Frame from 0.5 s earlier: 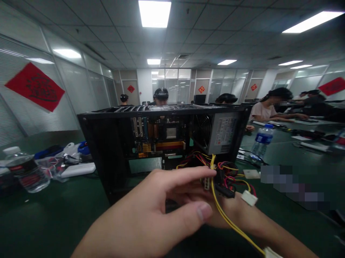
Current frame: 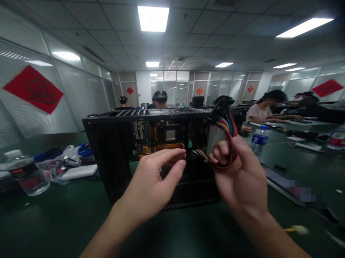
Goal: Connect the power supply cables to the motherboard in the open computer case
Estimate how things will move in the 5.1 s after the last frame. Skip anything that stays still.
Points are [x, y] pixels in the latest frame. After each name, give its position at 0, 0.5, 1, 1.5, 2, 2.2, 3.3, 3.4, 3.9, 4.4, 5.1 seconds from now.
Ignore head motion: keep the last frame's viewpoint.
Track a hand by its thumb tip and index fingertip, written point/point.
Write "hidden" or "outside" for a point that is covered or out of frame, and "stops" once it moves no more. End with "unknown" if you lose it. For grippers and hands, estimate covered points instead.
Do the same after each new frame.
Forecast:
multicolored power supply cable bundle: [226, 133] [190, 170] [194, 165] [187, 168] [179, 163] [183, 161] [192, 174] [192, 174] [189, 169] [187, 170] [187, 167]
left hand: [188, 161]/[190, 153] [190, 162]/[188, 149] [187, 158]/[188, 148] [182, 155]/[186, 146] [175, 151]/[182, 140] [179, 155]/[180, 139] [186, 160]/[191, 156] [188, 163]/[193, 159] [183, 162]/[189, 159] [183, 161]/[187, 164] [181, 159]/[183, 165]
right hand: [228, 138]/[227, 146] [182, 152]/[185, 157] [197, 143]/[198, 138] [191, 152]/[191, 137] [183, 152]/[190, 140] [184, 150]/[190, 137] [188, 147]/[190, 155] [189, 146]/[192, 155] [191, 144]/[186, 154] stops

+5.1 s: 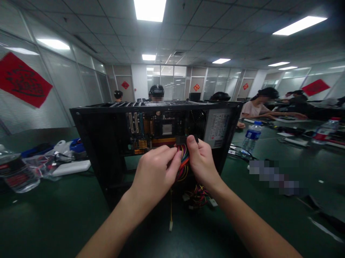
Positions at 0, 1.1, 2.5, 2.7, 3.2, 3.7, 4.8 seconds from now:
multicolored power supply cable bundle: [184, 160] [169, 163] [172, 159] [171, 161] stops
left hand: [178, 152]/[180, 158] [162, 155]/[159, 159] [172, 159]/[172, 171] [168, 159]/[167, 170] [167, 160]/[165, 165] stops
right hand: [187, 135]/[183, 150] [170, 147]/[174, 156] [171, 146]/[170, 155] [170, 150]/[172, 158] [176, 155]/[173, 158] [175, 154]/[172, 157] [173, 154]/[172, 157]

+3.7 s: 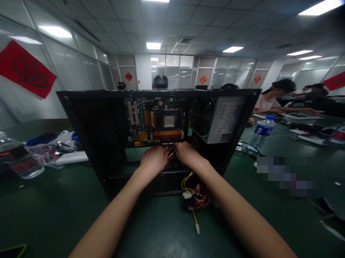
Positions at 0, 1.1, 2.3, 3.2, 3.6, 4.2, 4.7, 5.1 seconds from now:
multicolored power supply cable bundle: [171, 155] [170, 154] [168, 155] [194, 180] [197, 181] [193, 178] [186, 177] [161, 151]
left hand: [168, 152]/[164, 157] [167, 153]/[163, 158] [163, 145]/[160, 149] [191, 169]/[186, 167] [182, 153]/[187, 161] [154, 158]/[159, 160] [152, 169]/[162, 175] unknown
right hand: [176, 148]/[173, 151] [174, 148]/[173, 151] [177, 148]/[175, 150] [190, 164]/[191, 171] [196, 173]/[192, 174] [193, 179]/[198, 181] [184, 156]/[184, 162] [172, 144]/[163, 137]

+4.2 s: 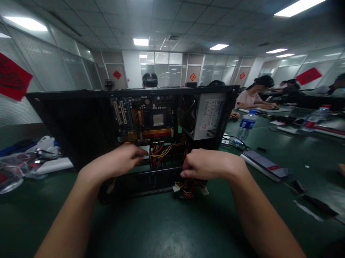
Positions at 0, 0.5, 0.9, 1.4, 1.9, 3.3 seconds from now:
multicolored power supply cable bundle: [183, 176] [176, 175] [149, 152] [153, 151] [150, 150] [164, 150]
left hand: [144, 159]/[150, 161] [142, 171]/[153, 175] unknown
right hand: [184, 177]/[188, 178] [172, 156]/[173, 161] [160, 144]/[152, 137] [162, 145]/[150, 134] [157, 145]/[151, 137] [175, 132]/[170, 124]

